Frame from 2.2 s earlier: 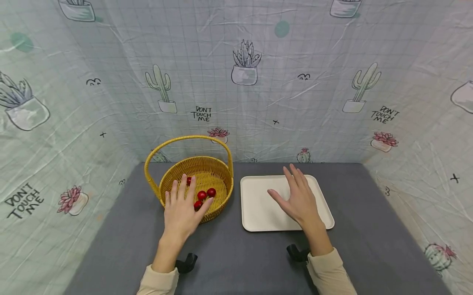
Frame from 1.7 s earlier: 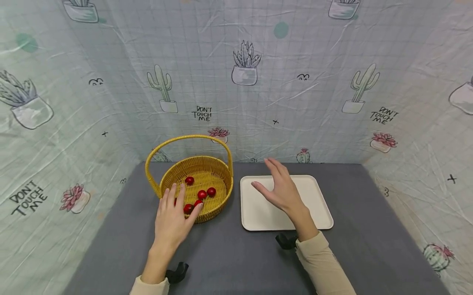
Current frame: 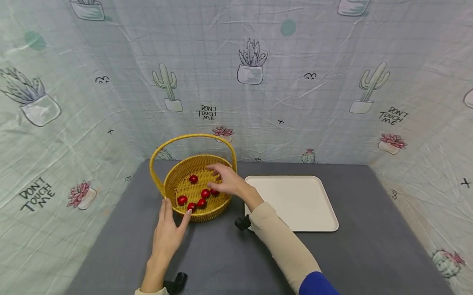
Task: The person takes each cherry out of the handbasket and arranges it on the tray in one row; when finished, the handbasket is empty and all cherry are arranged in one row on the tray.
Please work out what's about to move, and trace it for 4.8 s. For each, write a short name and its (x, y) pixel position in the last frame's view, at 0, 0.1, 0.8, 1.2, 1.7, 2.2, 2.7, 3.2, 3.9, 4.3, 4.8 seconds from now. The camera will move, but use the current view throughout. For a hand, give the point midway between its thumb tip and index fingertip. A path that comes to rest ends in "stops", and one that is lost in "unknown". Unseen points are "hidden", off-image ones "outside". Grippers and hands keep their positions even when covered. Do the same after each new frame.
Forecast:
red cherry: (215, 192) (215, 192) (215, 192) (213, 192) (210, 192) (210, 186) (210, 185) (219, 183) (242, 179) (252, 180) (255, 185)
right hand: (204, 176) (204, 177) (209, 187) (210, 191) (208, 195) (207, 189) (207, 187) (216, 184) (240, 181) (250, 182) (254, 186)

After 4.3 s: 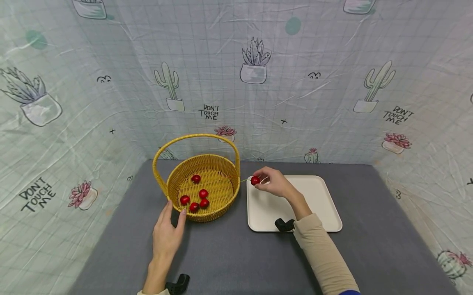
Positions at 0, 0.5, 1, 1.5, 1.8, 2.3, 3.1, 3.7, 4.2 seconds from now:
right hand: (253, 182) (257, 187) (256, 190) (254, 182) (248, 178) (227, 177) (205, 190) (199, 199) (200, 204)

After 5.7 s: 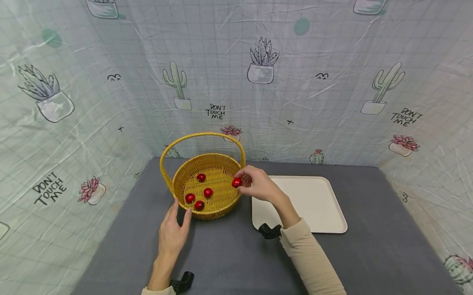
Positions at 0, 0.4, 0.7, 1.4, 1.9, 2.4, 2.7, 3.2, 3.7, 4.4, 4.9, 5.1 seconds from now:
red cherry: (237, 182) (263, 181) (269, 183) (273, 188) stops
right hand: (235, 185) (261, 183) (268, 186) (272, 190) (266, 179) (239, 177) (225, 178) (213, 186) (204, 192) (207, 195) (207, 194) (207, 191)

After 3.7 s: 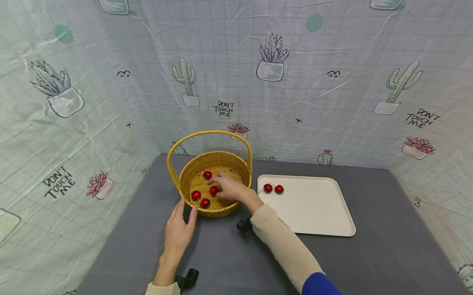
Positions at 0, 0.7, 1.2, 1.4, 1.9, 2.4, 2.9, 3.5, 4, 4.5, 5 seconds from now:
red cherry: (214, 190) (215, 192) (216, 191) (217, 187) (220, 181) (246, 177) (277, 177) (292, 186) stops
right hand: (210, 190) (212, 193) (213, 192) (213, 189) (216, 184) (242, 180) (273, 180) (289, 187) (288, 189) (280, 178) (252, 177)

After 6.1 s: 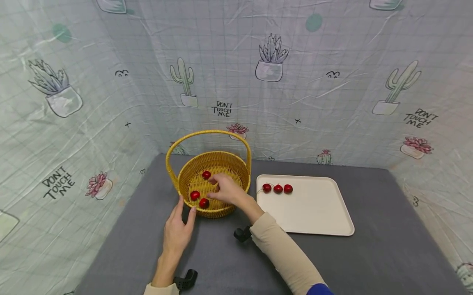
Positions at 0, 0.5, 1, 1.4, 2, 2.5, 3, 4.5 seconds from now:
red cherry: (204, 203) (204, 203) (204, 203) (204, 202) (208, 192) (224, 185) (245, 182) (302, 188)
right hand: (206, 189) (199, 199) (200, 204) (200, 203) (205, 194) (220, 187) (242, 184) (300, 189)

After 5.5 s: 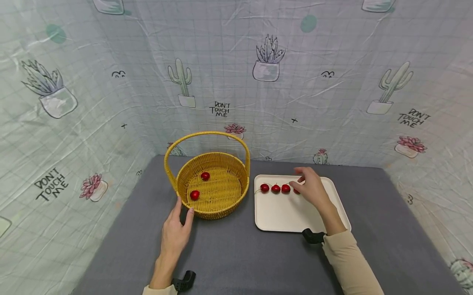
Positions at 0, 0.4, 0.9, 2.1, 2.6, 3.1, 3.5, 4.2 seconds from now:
red cherry: (194, 195) (194, 195) (194, 195) (194, 195) (194, 195) (191, 200) (195, 199) (203, 190)
right hand: (291, 177) (270, 171) (240, 174) (198, 188) (193, 195) (187, 201) (189, 201) (196, 193)

